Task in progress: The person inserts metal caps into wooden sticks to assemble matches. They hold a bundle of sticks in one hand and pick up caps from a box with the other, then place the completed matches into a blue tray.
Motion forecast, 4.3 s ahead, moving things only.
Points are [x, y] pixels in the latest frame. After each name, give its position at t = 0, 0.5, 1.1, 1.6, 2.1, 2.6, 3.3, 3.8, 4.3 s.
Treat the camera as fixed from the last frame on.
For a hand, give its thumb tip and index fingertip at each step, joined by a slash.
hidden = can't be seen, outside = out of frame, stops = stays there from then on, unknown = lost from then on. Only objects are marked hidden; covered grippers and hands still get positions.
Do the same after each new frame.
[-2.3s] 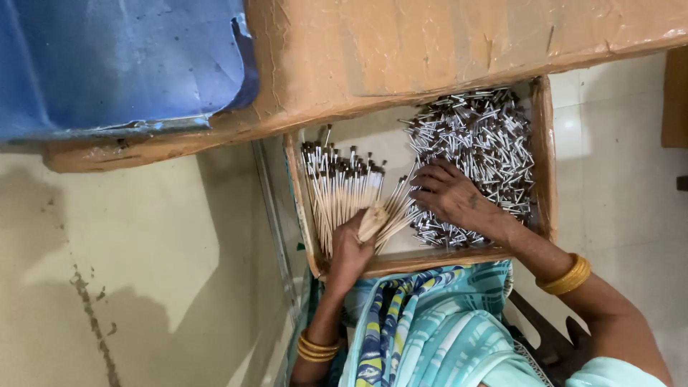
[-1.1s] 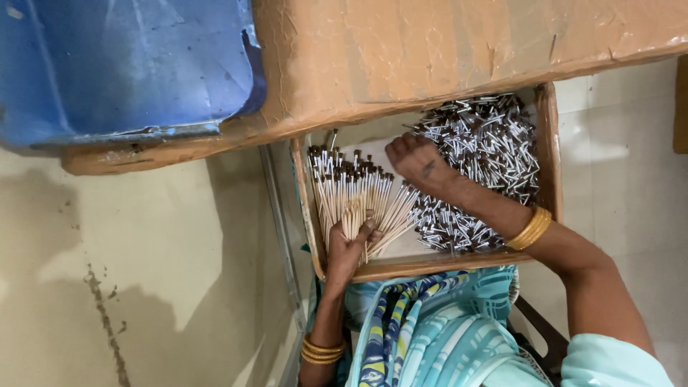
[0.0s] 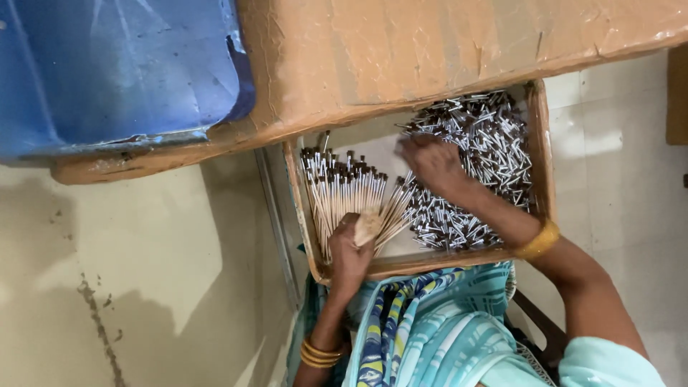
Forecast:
bundle of wooden sticks: [367, 228] [345, 223] [347, 221] [353, 220] [348, 233] [346, 220] [352, 222] [357, 220] [348, 226]
metal cap with dark tip: hidden hidden hidden hidden hidden [393, 173] [394, 187] [395, 191] hidden
left hand: [370, 233]/[370, 218] [362, 224]/[356, 208] [367, 221]/[372, 207] [377, 224]/[380, 213] [362, 237]/[358, 220] [366, 226]/[371, 227] [371, 224]/[379, 212] [383, 223]/[371, 218] [361, 232]/[352, 212]
right hand: [403, 152]/[407, 145] [403, 135]/[399, 127] [398, 163]/[394, 165] [398, 181]/[398, 185] [408, 168]/[399, 156] [396, 168]/[393, 170] [404, 175]/[399, 180] [396, 183]/[395, 187] [397, 163]/[391, 153]

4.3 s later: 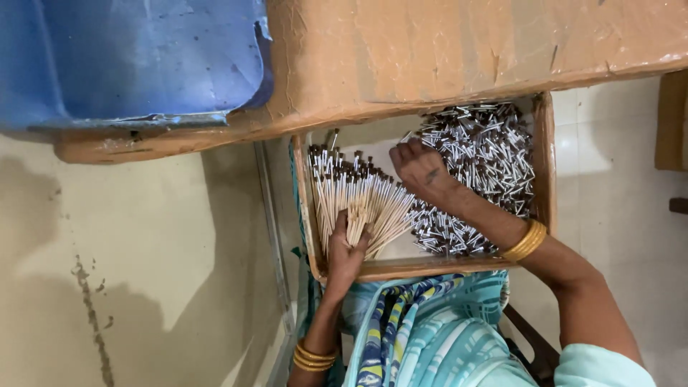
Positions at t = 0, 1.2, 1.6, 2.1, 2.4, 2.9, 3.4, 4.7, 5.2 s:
bundle of wooden sticks: [357, 223] [351, 226] [361, 219] [378, 232] [366, 228] [359, 228] [359, 220] [358, 226] [365, 222]
metal cap with dark tip: hidden [393, 142] [404, 185] [403, 195] [399, 196] hidden hidden hidden hidden
left hand: [369, 230]/[361, 209] [366, 226]/[367, 219] [379, 224]/[387, 215] [391, 234]/[389, 222] [386, 233]/[384, 220] [373, 233]/[374, 226] [386, 223]/[386, 214] [373, 230]/[374, 221] [387, 234]/[388, 235]
right hand: [410, 165]/[405, 154] [398, 146]/[398, 137] [414, 171]/[411, 175] [407, 187]/[407, 191] [403, 189]/[410, 193] [421, 150]/[421, 144] [416, 147]/[415, 144] [409, 146]/[415, 140] [418, 179]/[415, 185]

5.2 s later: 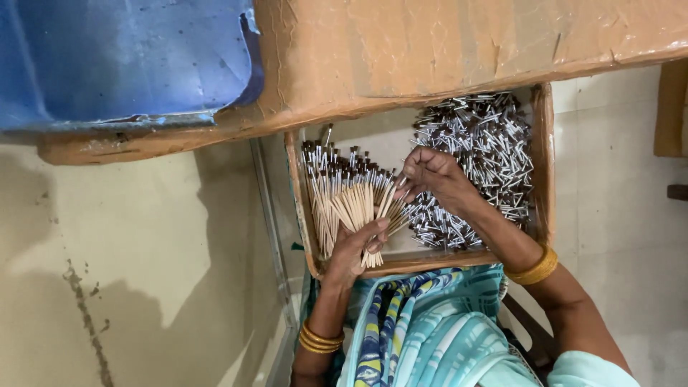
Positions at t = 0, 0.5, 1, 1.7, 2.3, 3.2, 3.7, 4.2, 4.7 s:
bundle of wooden sticks: [358, 212] [359, 212] [362, 214] [362, 216] [355, 214] [367, 214] [355, 216] [360, 215] [395, 239]
metal cap with dark tip: hidden hidden hidden hidden hidden [394, 142] [403, 139] [412, 181] [406, 196]
left hand: [381, 223]/[382, 224] [384, 225]/[388, 220] [382, 226]/[386, 230] [378, 222]/[378, 216] [373, 214]/[377, 211] [382, 220]/[384, 213] [369, 220]/[366, 206] [383, 222]/[390, 211] [395, 233]/[392, 216]
right hand: [411, 166]/[408, 173] [406, 178]/[406, 183] [405, 183]/[405, 185] [411, 149]/[406, 139] [423, 146]/[416, 136] [410, 147]/[406, 142] [405, 147]/[408, 141] [421, 165]/[419, 172] [412, 183]/[409, 189]

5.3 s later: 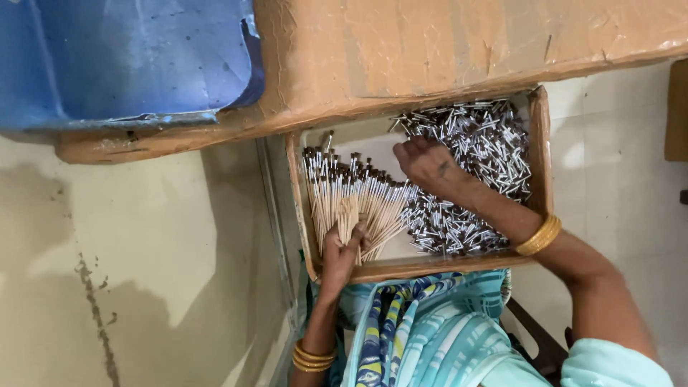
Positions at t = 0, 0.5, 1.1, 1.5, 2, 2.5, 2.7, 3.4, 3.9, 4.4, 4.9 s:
bundle of wooden sticks: [347, 220] [358, 212] [343, 218] [348, 215] [358, 219] [345, 224] [340, 224] [355, 218] [350, 227] [346, 215] [360, 215]
metal cap with dark tip: hidden hidden hidden [389, 174] [393, 196] hidden hidden hidden hidden hidden hidden
left hand: [362, 227]/[366, 219] [382, 219]/[386, 210] [357, 225]/[359, 218] [367, 221]/[374, 207] [381, 224]/[380, 218] [361, 228]/[362, 227] [356, 225]/[360, 219] [382, 221]/[380, 211] [360, 236]/[362, 226] [370, 221]/[374, 215] [380, 222]/[381, 218]
right hand: [414, 161]/[408, 155] [410, 176]/[408, 180] [387, 149]/[397, 154] [396, 162]/[393, 166] [397, 184]/[397, 188] [400, 133]/[401, 122] [392, 132]/[394, 127] [401, 184]/[400, 188] [408, 150]/[406, 140] [402, 167]/[398, 173] [398, 185]/[398, 191]

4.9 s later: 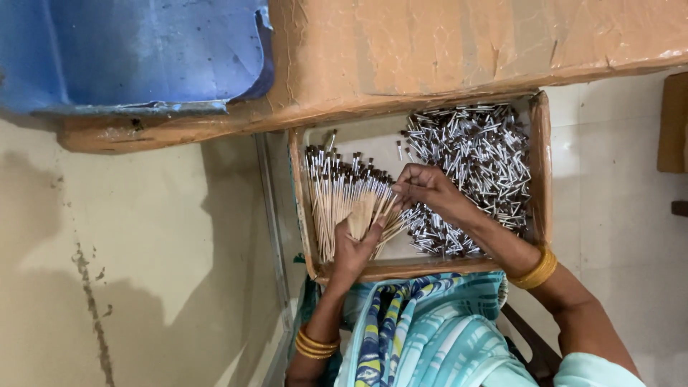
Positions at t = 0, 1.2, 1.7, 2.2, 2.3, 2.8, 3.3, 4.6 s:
bundle of wooden sticks: [361, 216] [360, 218] [354, 228] [352, 217] [355, 216] [382, 229] [348, 223] [348, 225]
metal cap with dark tip: hidden hidden hidden [397, 184] [399, 190] [394, 201] hidden hidden
left hand: [380, 223]/[381, 219] [388, 224]/[385, 213] [365, 233]/[366, 223] [375, 223]/[379, 214] [376, 223]/[382, 214] [379, 236]/[377, 219] [365, 225]/[358, 207] [362, 228]/[368, 219]
right hand: [400, 186]/[399, 193] [407, 181]/[407, 186] [415, 167]/[404, 151] [404, 171]/[400, 174] [405, 177]/[402, 182] [397, 195]/[397, 199] [424, 143]/[412, 133] [417, 150]/[412, 145]

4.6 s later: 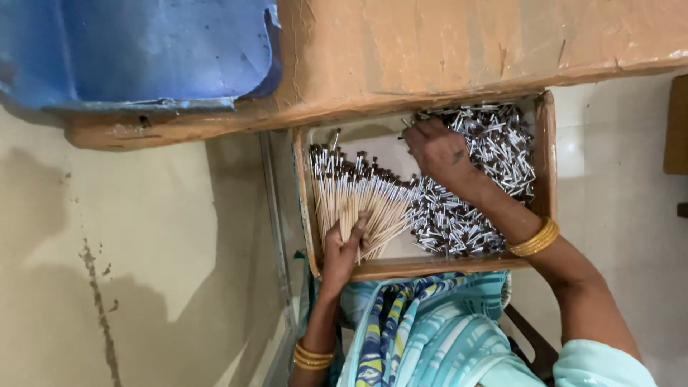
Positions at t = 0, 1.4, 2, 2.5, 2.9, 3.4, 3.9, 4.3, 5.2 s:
bundle of wooden sticks: [348, 220] [348, 222] [360, 215] [361, 220] [347, 212] [358, 213] [355, 217] [368, 225] [356, 215]
metal cap with dark tip: hidden hidden hidden hidden [384, 157] [384, 157] [384, 157] [389, 166] [401, 188]
left hand: [362, 223]/[369, 214] [360, 225]/[364, 218] [385, 223]/[382, 212] [360, 226]/[359, 212] [367, 215]/[366, 208] [378, 217]/[385, 206] [380, 220]/[385, 209] [365, 232]/[365, 210] [376, 224]/[380, 213]
right hand: [417, 143]/[412, 138] [407, 136]/[397, 122] [412, 169]/[409, 176] [396, 153]/[401, 151] [408, 130]/[414, 121] [410, 165]/[404, 171] [409, 176]/[406, 181] [401, 160]/[381, 151] [409, 176]/[404, 177]

